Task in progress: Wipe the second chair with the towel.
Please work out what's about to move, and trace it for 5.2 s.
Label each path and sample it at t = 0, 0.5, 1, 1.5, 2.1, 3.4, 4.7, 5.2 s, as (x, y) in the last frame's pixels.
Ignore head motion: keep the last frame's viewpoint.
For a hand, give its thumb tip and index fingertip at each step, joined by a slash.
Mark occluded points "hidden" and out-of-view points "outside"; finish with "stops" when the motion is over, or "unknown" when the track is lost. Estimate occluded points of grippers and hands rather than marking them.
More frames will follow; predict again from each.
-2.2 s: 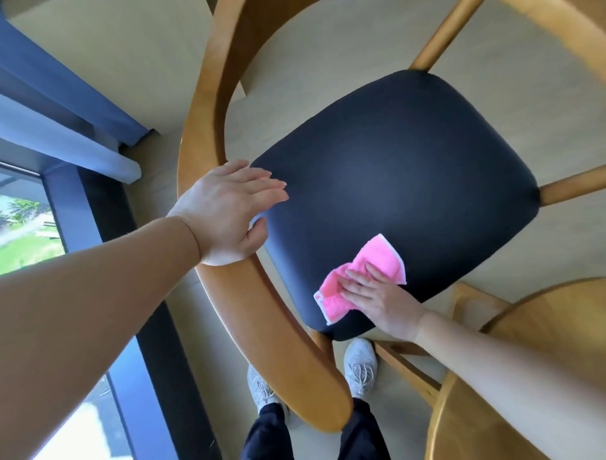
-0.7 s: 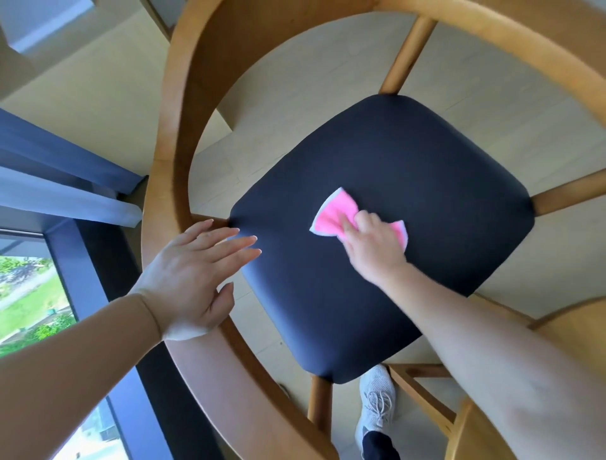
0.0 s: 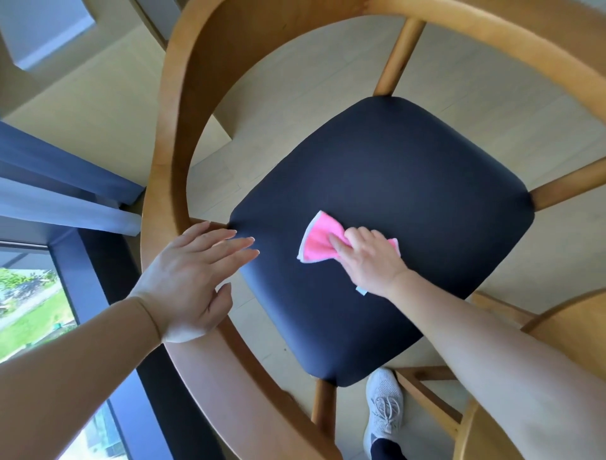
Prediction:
pink towel: (336, 242) (385, 190) (404, 187) (482, 158) (344, 308) (378, 294) (357, 231) (285, 241)
left hand: (227, 281)/(250, 254) (235, 294)/(253, 267) (295, 253)/(318, 233) (307, 272)/(333, 252) (311, 281)/(344, 259) (319, 224)/(348, 223) (310, 194)/(332, 180) (259, 165)/(289, 143)
right hand: (348, 258)/(339, 236) (393, 220)/(388, 192) (415, 208)/(408, 186) (484, 181)/(489, 160) (358, 347)/(350, 315) (365, 340)/(386, 300) (359, 260)/(361, 231) (295, 253)/(292, 256)

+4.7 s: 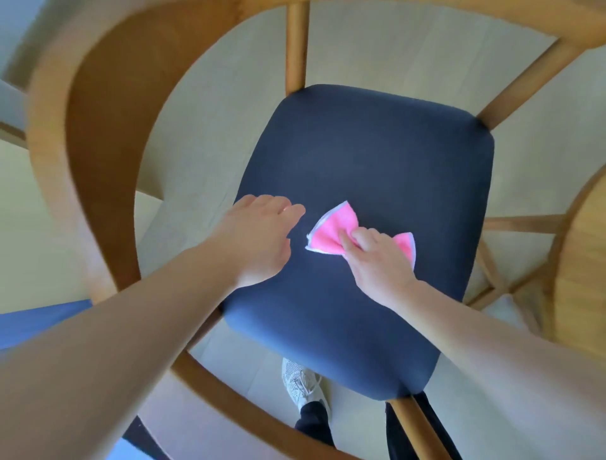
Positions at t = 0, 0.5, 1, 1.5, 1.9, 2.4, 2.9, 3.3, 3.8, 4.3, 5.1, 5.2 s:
pink towel: (347, 235) (288, 293) hidden outside outside outside outside outside (168, 367) (177, 404) (108, 232) (102, 228)
left hand: (288, 233)/(301, 205) (224, 242)/(242, 200) unknown
right hand: (364, 262)/(350, 234) (306, 301)/(303, 302) unknown

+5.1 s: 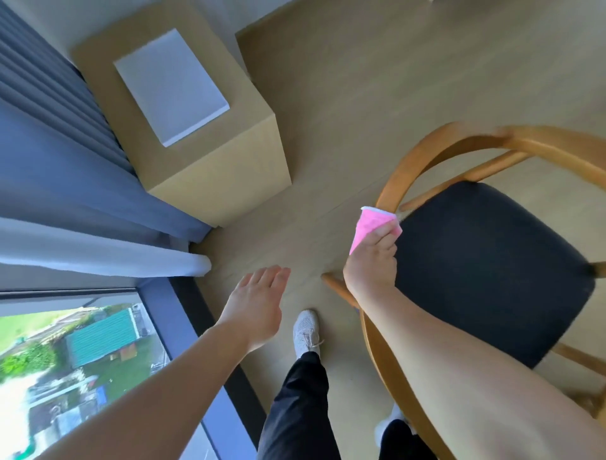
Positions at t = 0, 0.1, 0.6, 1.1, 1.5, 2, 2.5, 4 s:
pink towel: (373, 227) (373, 223) (386, 240) (386, 246) (385, 230) (417, 172) (444, 155) (566, 165)
left hand: (273, 295)/(286, 259) (272, 279)/(288, 244) (385, 247)/(365, 206) (384, 262)/(362, 214) (375, 253)/(357, 206) (397, 212)/(406, 143) (412, 181)/(437, 116) (546, 171)/(583, 130)
right hand: (356, 261)/(394, 226) (355, 256)/(397, 224) (427, 285)/(434, 245) (523, 353)/(498, 310) (480, 275)/(462, 270) (500, 226)/(483, 222) (525, 203)/(516, 208) outside

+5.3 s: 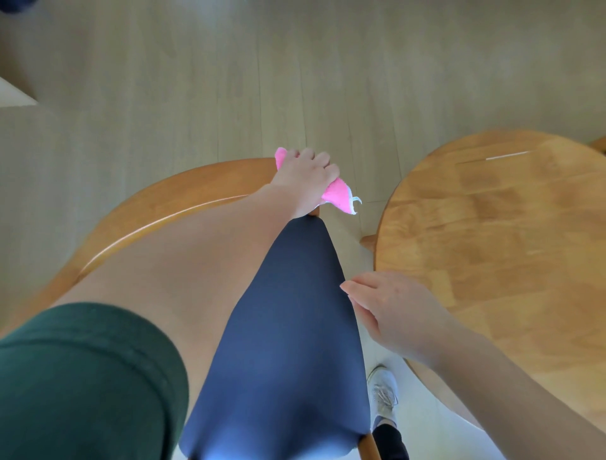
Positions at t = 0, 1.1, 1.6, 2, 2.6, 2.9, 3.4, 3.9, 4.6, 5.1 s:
pink towel: (327, 187) (130, 235) (51, 313) outside outside outside outside outside outside (103, 341)
left hand: (323, 190)/(325, 172) (115, 261)/(101, 225) (46, 355)/(29, 324) outside outside outside outside outside outside outside
right hand: (358, 306)/(352, 300) (180, 325)/(177, 321) (84, 412)/(86, 407) outside outside outside outside outside outside (122, 336)/(109, 341)

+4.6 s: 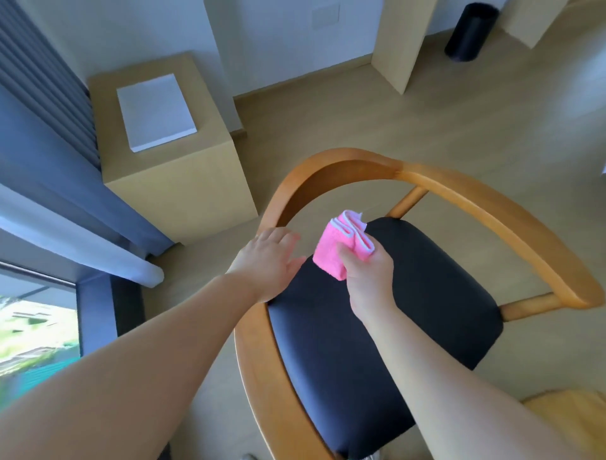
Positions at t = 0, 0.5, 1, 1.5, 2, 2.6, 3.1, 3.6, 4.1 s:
pink towel: (341, 245) (375, 203) (335, 180) (324, 189) (306, 199) (314, 185) (264, 273) (266, 351) outside
left hand: (304, 253)/(299, 230) (288, 254)/(281, 215) (290, 254)/(282, 218) (290, 257)/(277, 220) (289, 255)/(279, 220) (264, 271)/(262, 242) (222, 295)/(224, 267) (156, 374)/(167, 341) outside/(166, 408)
right hand: (340, 248)/(339, 241) (381, 212)/(375, 206) (326, 187)/(335, 180) (309, 202)/(316, 183) (302, 211)/(304, 194) (311, 196)/(314, 181) (260, 281)/(258, 272) (263, 357)/(269, 360) outside

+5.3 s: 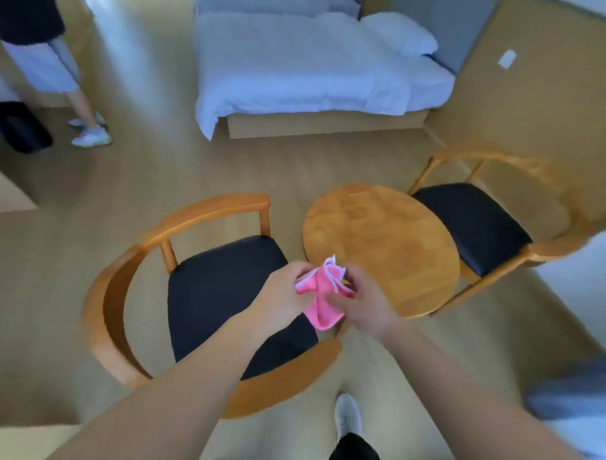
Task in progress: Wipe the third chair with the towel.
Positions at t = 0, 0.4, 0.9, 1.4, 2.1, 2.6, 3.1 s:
pink towel: (324, 292) (408, 368) (362, 409) outside (316, 424) (319, 411) (330, 363)
left hand: (320, 288)/(322, 276) (369, 355)/(378, 350) (360, 416)/(366, 418) outside/(363, 458) (311, 423)/(317, 419) (288, 408)/(301, 395) (271, 399)/(282, 389)
right hand: (323, 295)/(325, 281) (445, 373)/(441, 370) (359, 390)/(355, 408) outside (319, 434)/(322, 430) (325, 418)/(318, 418) (314, 366)/(332, 356)

